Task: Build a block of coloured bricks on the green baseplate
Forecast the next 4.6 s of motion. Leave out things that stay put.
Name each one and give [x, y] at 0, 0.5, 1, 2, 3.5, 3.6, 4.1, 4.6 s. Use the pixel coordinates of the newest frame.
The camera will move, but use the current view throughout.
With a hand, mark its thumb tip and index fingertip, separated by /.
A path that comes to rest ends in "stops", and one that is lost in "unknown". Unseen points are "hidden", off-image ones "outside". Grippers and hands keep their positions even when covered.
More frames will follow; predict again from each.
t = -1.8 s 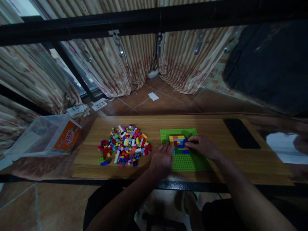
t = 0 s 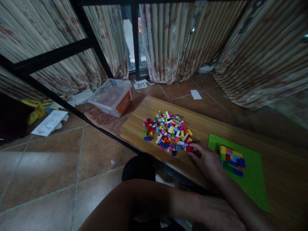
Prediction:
small orange brick: hidden [208, 148] hidden hidden hidden hidden [249, 150] [225, 156]
left hand: [239, 223]/[242, 228] [241, 213]/[238, 211] [232, 162]/[225, 168] [228, 162]/[219, 167] [224, 163]/[218, 168] [224, 163]/[217, 167] [223, 157]/[220, 164] [226, 153]/[227, 162]
right hand: [189, 152]/[188, 147] [211, 151]/[211, 145] [225, 165]/[221, 156] [246, 152]/[243, 151] [243, 153]/[240, 152] [242, 153]/[239, 152] [249, 152]/[244, 150] [223, 159]/[221, 155]

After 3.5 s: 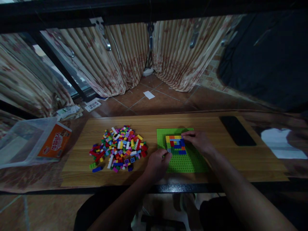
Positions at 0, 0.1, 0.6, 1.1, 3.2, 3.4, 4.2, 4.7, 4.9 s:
small orange brick: hidden hidden [185, 132] [167, 150] hidden hidden hidden hidden hidden
long blue brick: [97, 169] [97, 169] [97, 169] [97, 169] [97, 169] [96, 173] [191, 127] [189, 134] [184, 137]
left hand: [171, 154]/[168, 162] [171, 154]/[168, 162] [168, 150]/[168, 158] [165, 147]/[170, 154] unknown
right hand: [182, 137]/[181, 136] [182, 137]/[181, 136] [184, 134]/[183, 133] [166, 153]/[164, 150] [97, 177]/[92, 175] [95, 175]/[92, 176] [189, 129]/[189, 125] [188, 139]/[188, 132] [184, 140]/[181, 136]

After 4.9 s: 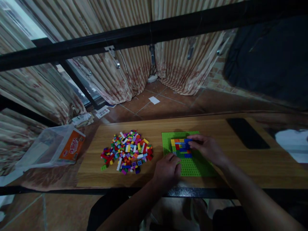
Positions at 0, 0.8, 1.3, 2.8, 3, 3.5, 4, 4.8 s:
long blue brick: [189, 140] [185, 145] [183, 145] [189, 139] [182, 147] [176, 153] stops
left hand: [179, 165]/[181, 164] [178, 163]/[180, 161] [177, 163]/[180, 160] [175, 160]/[174, 148] [173, 159]/[172, 147] [170, 158]/[171, 146] [171, 157]/[172, 150] [173, 161]/[174, 155]
right hand: [189, 143]/[187, 139] [185, 146]/[182, 144] [184, 146]/[181, 144] [190, 141]/[190, 138] [183, 150]/[181, 146] [180, 155]/[177, 153] [178, 155]/[176, 154] [180, 158]/[176, 156]

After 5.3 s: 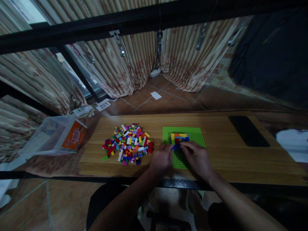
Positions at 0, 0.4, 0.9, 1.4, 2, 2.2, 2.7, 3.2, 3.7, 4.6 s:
left hand: [171, 152]/[174, 147] [170, 145]/[170, 151] [172, 146]/[171, 152] [172, 146]/[172, 151] [142, 125]/[143, 135] [125, 118]/[130, 127] [106, 117]/[115, 126] [103, 118]/[111, 126] [97, 119]/[106, 127] [87, 121]/[97, 129]
right hand: [183, 146]/[178, 145] [181, 144]/[179, 148] [180, 144]/[178, 149] [180, 145]/[179, 150] [170, 150]/[169, 151] [159, 158]/[157, 159] [138, 166]/[142, 169] [149, 150]/[152, 153] [136, 152]/[137, 148] [129, 154]/[132, 153]

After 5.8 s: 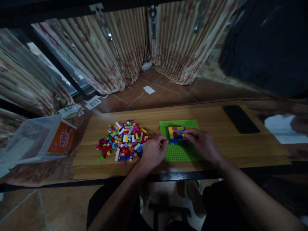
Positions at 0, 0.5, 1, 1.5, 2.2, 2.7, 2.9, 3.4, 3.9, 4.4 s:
small yellow-orange brick: [183, 135] [176, 137] [175, 137] [175, 137] hidden hidden hidden hidden hidden hidden
left hand: [167, 142]/[169, 143] [171, 146]/[171, 141] [171, 147]/[171, 140] [172, 148]/[172, 139] [172, 149]/[173, 138] [174, 147]/[174, 139] [173, 148]/[173, 138] [173, 148]/[174, 138] [176, 149]/[175, 138] [128, 122]/[134, 124]
right hand: [185, 134]/[183, 134] [178, 136]/[175, 137] [178, 137]/[175, 138] [177, 136]/[174, 138] [179, 135]/[176, 134] [179, 136]/[176, 134] [182, 133]/[182, 131] [189, 128]/[187, 127] [186, 129]/[186, 127] [164, 151]/[163, 148]

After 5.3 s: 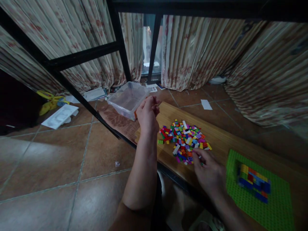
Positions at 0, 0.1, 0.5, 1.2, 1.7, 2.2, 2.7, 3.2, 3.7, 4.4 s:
lime green brick: [161, 141] [161, 141] [161, 141] [294, 186] [261, 176] [259, 176] hidden hidden hidden hidden
left hand: [153, 96]/[156, 98] [153, 96]/[156, 98] [155, 96]/[157, 98] [250, 154]/[246, 154] [245, 179]/[245, 177] [243, 181]/[242, 178] [247, 183]/[248, 173] [250, 191]/[254, 174] [249, 191]/[252, 174] [253, 188]/[252, 171]
right hand: [192, 154]/[190, 151] [176, 149]/[173, 146] [162, 145]/[159, 142] [296, 191]/[285, 182] [264, 181]/[257, 174] [261, 180]/[254, 174] [269, 179]/[267, 176] [261, 178]/[260, 178] [260, 177]/[259, 178] [260, 178]/[256, 178]

